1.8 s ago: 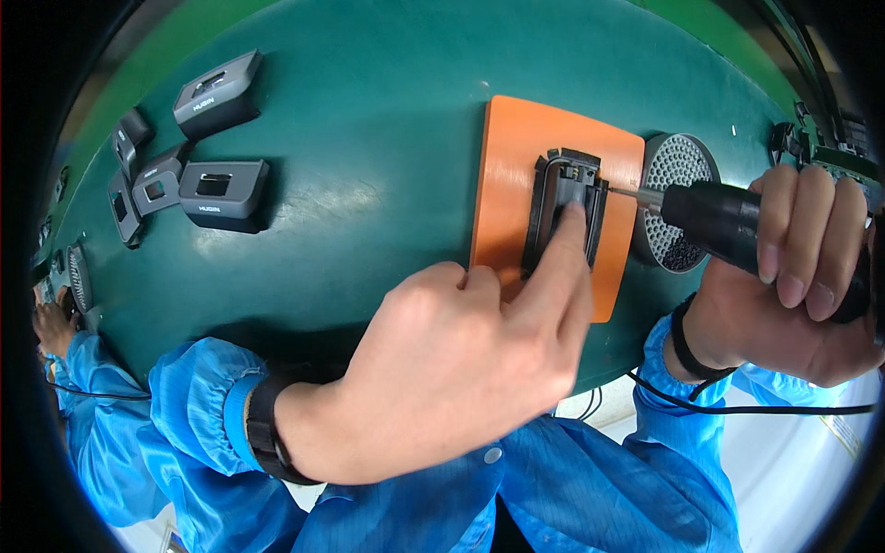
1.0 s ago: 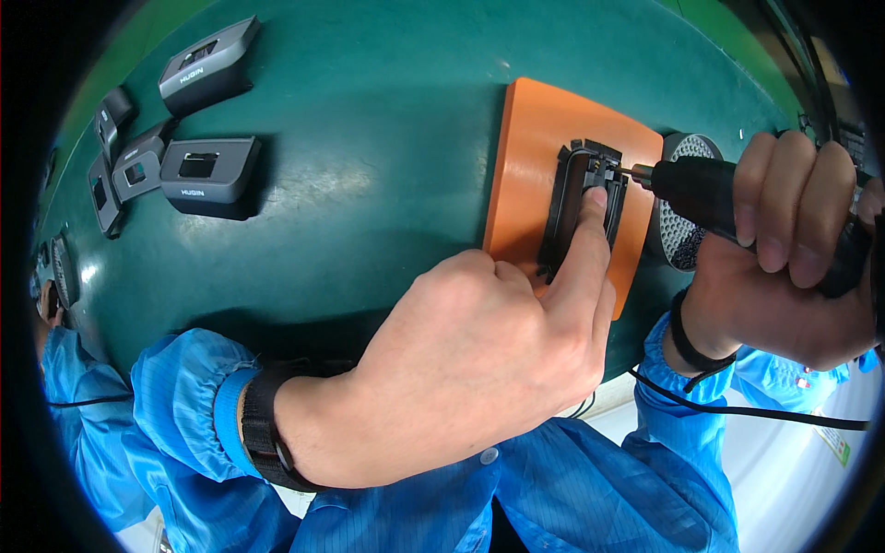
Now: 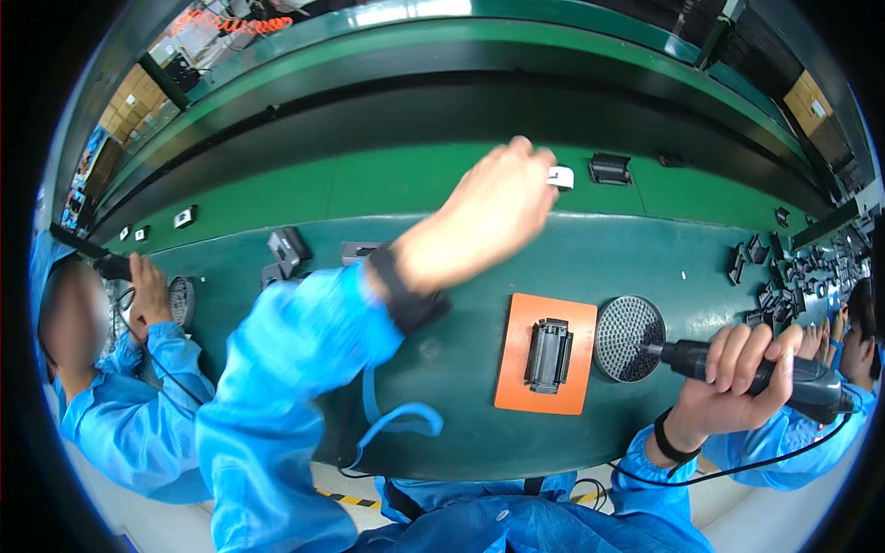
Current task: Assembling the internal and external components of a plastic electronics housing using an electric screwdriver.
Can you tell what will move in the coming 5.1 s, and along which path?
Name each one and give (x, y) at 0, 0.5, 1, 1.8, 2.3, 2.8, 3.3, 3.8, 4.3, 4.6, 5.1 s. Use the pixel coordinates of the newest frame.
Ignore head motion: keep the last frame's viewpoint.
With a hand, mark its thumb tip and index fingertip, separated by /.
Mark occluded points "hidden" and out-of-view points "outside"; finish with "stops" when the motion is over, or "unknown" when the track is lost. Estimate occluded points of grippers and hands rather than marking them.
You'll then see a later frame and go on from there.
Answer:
black electric screwdriver: (754, 373) (680, 369) (705, 384) (671, 354) (666, 353) (660, 351) (657, 379) (606, 388) (601, 394) (598, 401) hidden
silver-gray plastic housing: (556, 177) (561, 162) (506, 233) (461, 260) stops
left hand: (549, 194)/(539, 178) (556, 184)/(546, 158) (497, 256)/(484, 230) (495, 432)/(503, 382) (491, 430)/(499, 385) (491, 431)/(499, 384) (488, 414)/(514, 375) (500, 416)/(526, 379) (509, 410)/(527, 376) (517, 410)/(523, 381) (478, 425)/(503, 391)
right hand: (791, 352)/(773, 357) (773, 332)/(749, 346) (780, 342)/(760, 358) (750, 348)/(716, 322) (743, 339)/(709, 315) (727, 334)/(697, 324) (771, 347)/(695, 354) (704, 389)/(626, 400) (703, 394)/(627, 412) (700, 395)/(627, 415) unknown

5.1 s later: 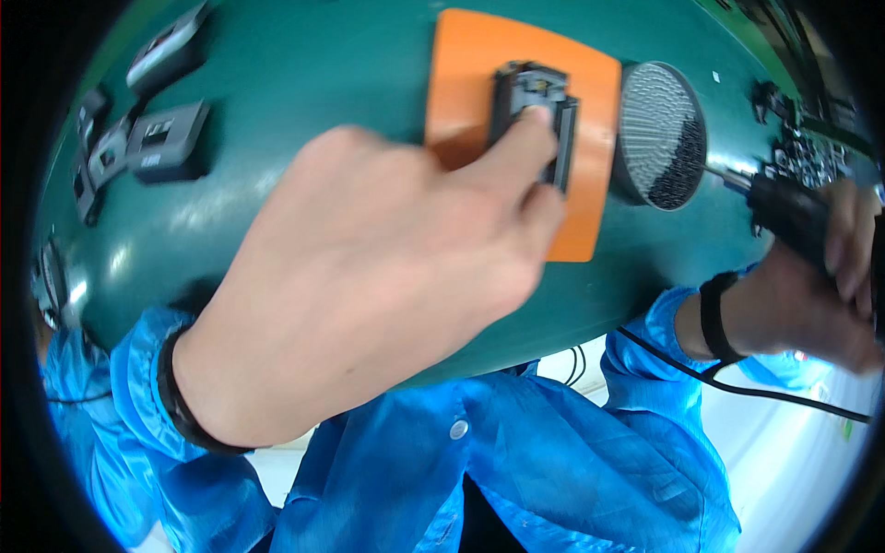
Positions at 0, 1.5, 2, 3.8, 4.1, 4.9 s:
black electric screwdriver: hidden hidden (704, 92) (803, 167) (775, 149) (780, 161)
left hand: (434, 268)/(479, 204) (453, 236)/(471, 202) (456, 231)/(473, 193) (447, 221)/(468, 196) (425, 272)/(461, 199) (438, 273)/(477, 173)

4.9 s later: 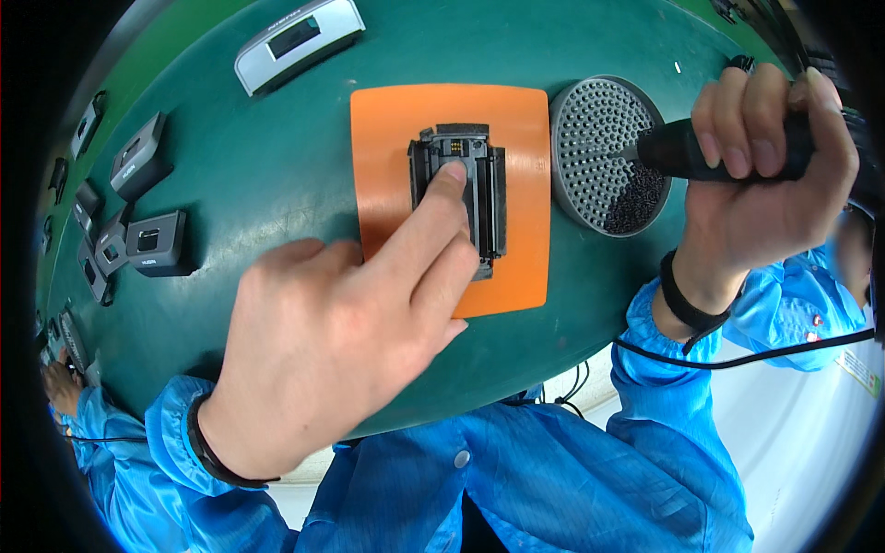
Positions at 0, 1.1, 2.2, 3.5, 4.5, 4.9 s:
black electric screwdriver: (740, 149) (617, 348) (790, 299) (764, 307) (789, 342) (779, 339)
gray housing with black insert: (458, 198) (458, 198) (506, 216) (597, 446) hidden hidden
left hand: (414, 329)/(427, 236) (453, 308)/(489, 219) (441, 241)/(475, 216) (584, 365)/(542, 365) (659, 426)/(665, 423) (583, 526)/(594, 505)
right hand: (829, 123)/(791, 105) (822, 385)/(726, 390) unknown

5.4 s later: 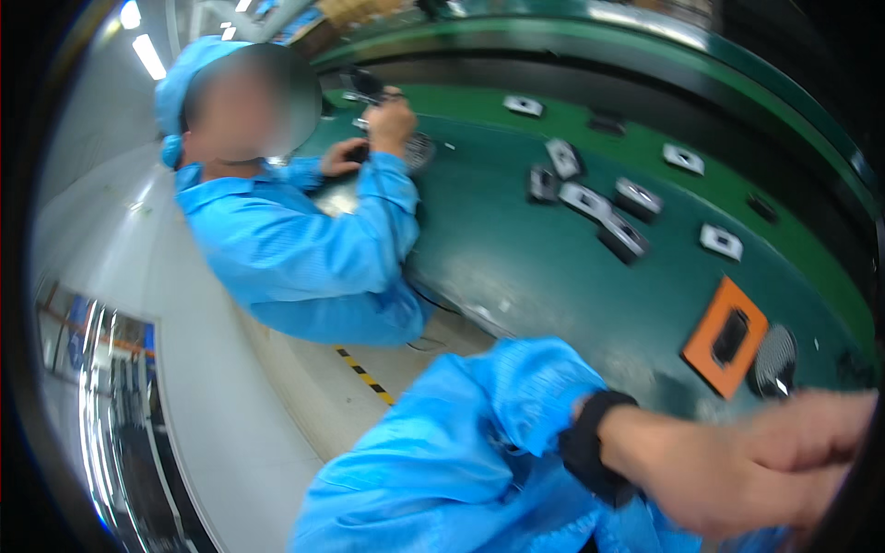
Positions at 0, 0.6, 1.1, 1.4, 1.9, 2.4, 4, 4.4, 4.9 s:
black electric screwdriver: (806, 443) (796, 481) (791, 476) (788, 474) (783, 470) (805, 431) (810, 318) (807, 309) (804, 297)
gray housing with black insert: (683, 159) (683, 159) (683, 159) (683, 159) (683, 159) (704, 181) (739, 330) stops

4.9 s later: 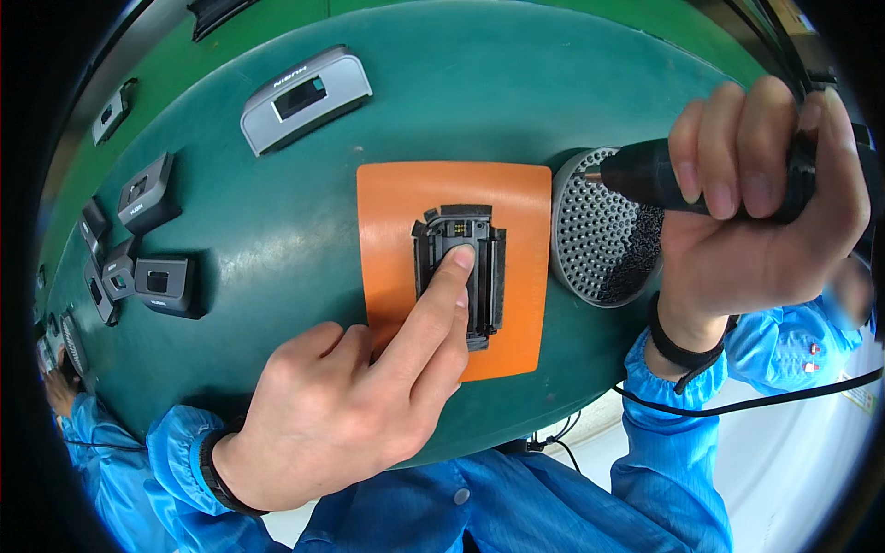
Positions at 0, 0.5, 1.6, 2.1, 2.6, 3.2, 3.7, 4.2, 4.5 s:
black electric screwdriver: (712, 177) (798, 220) (773, 372) (760, 368) (728, 293) (789, 379) (781, 369) (790, 344) (761, 321)
left hand: (404, 385)/(423, 312) (417, 348)/(427, 328) (507, 340)/(496, 304) (494, 345)/(482, 305) (480, 373)/(468, 311) (524, 354)/(492, 302) (498, 342)/(483, 308) (503, 357)/(488, 301) (493, 367)/(483, 304)

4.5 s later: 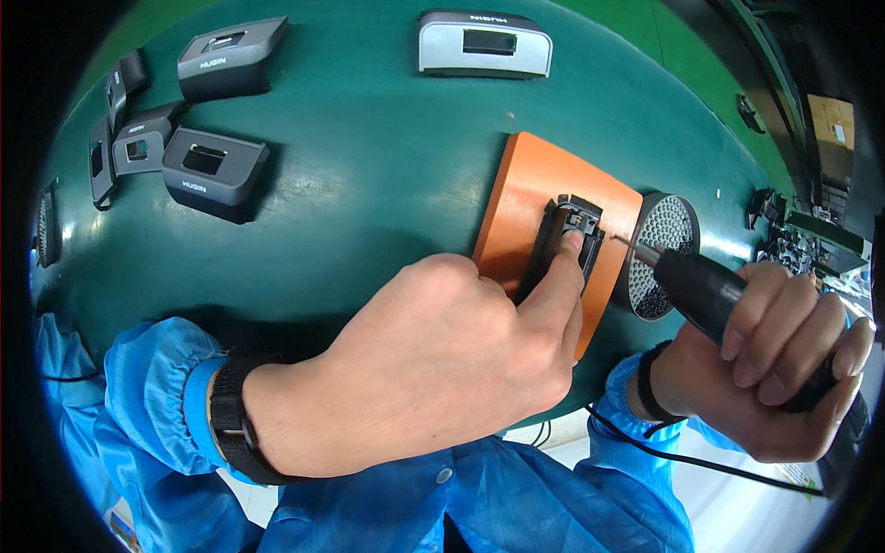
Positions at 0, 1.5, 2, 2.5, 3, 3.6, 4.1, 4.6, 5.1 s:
black electric screwdriver: (754, 325) (815, 306) (819, 343) (814, 350) (793, 377) (795, 368) (794, 366) (807, 337) (768, 270)
silver-gray plastic housing: outside outside outside (660, 92) (662, 108) stops
left hand: (505, 350)/(516, 288) (526, 347)/(542, 286) outside (617, 104)/(625, 59) (738, 347)/(736, 329) (722, 359)/(743, 353) (710, 348)/(732, 341) (548, 368)/(611, 310) (490, 373)/(493, 291)
right hand: (849, 407)/(848, 358) (868, 316)/(858, 301) (847, 321)/(832, 318) (848, 348)/(834, 340) (846, 416)/(843, 389) (845, 407)/(843, 384) (844, 406)/(842, 384) (860, 360)/(861, 338) (847, 294)/(833, 258)

